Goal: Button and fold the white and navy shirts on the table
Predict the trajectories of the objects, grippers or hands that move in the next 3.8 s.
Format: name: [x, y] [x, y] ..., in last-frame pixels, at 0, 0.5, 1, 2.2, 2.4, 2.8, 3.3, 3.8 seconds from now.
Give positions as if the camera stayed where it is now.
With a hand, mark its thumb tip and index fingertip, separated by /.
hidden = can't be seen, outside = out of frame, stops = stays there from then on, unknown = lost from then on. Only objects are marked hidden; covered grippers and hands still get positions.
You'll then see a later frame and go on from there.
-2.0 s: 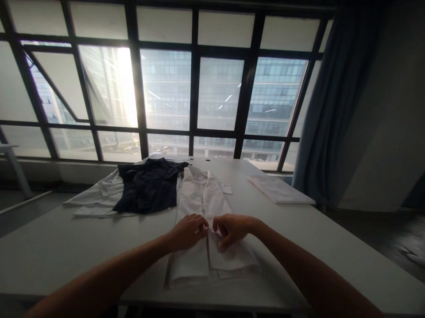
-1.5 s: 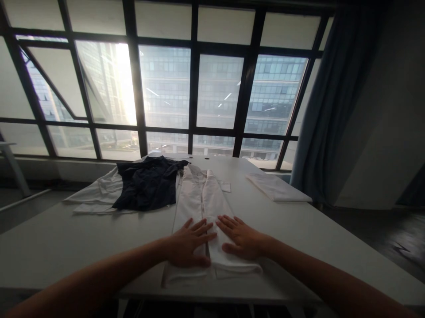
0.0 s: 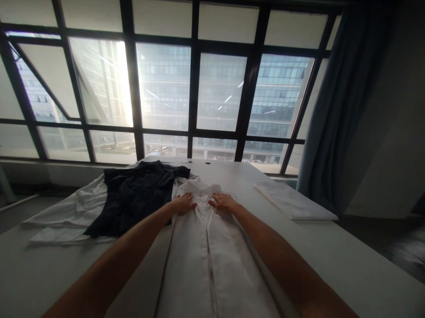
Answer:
white button-up shirt: [207, 243] [205, 228] [206, 223] [207, 225] [207, 226] [207, 226] [206, 220] [206, 220]
left hand: [196, 201]/[194, 194] [188, 183]/[187, 182] [189, 181]/[187, 184] [193, 182]/[193, 178] [192, 181]/[191, 178] [193, 181]/[188, 180] [192, 178]/[189, 177] [196, 179]/[191, 175]
right hand: [209, 200]/[211, 194] [215, 186]/[218, 182] [217, 185]/[217, 180] [212, 185]/[216, 182] [217, 186]/[218, 181] [218, 184]/[220, 180] [217, 181]/[217, 175] [213, 182]/[214, 177]

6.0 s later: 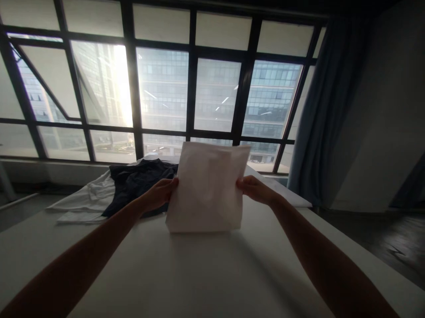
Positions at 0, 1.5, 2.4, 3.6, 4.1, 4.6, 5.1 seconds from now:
white button-up shirt: [208, 188] [200, 206] [201, 211] [203, 228] [202, 224] [208, 224] [209, 226]
right hand: [236, 182]/[231, 192] [213, 184]/[215, 179] [205, 217]/[203, 207] [197, 200]/[196, 191] [206, 188]/[208, 183] [220, 205]/[234, 218] [222, 208]/[226, 205]

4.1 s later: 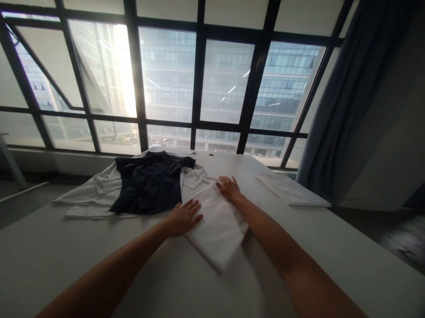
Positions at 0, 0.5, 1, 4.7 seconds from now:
white button-up shirt: [214, 223] [222, 223] [221, 224] [288, 191]
left hand: [202, 215]/[202, 205] [208, 222]/[200, 225] [204, 216]/[201, 206] unknown
right hand: [216, 184]/[218, 179] [234, 204]/[249, 218] [236, 206]/[240, 204] [256, 191]/[257, 186]

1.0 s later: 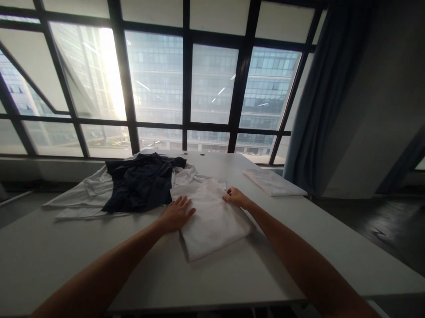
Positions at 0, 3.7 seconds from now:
white button-up shirt: [210, 216] [269, 183]
right hand: [222, 199]/[226, 197] [243, 186]/[244, 181]

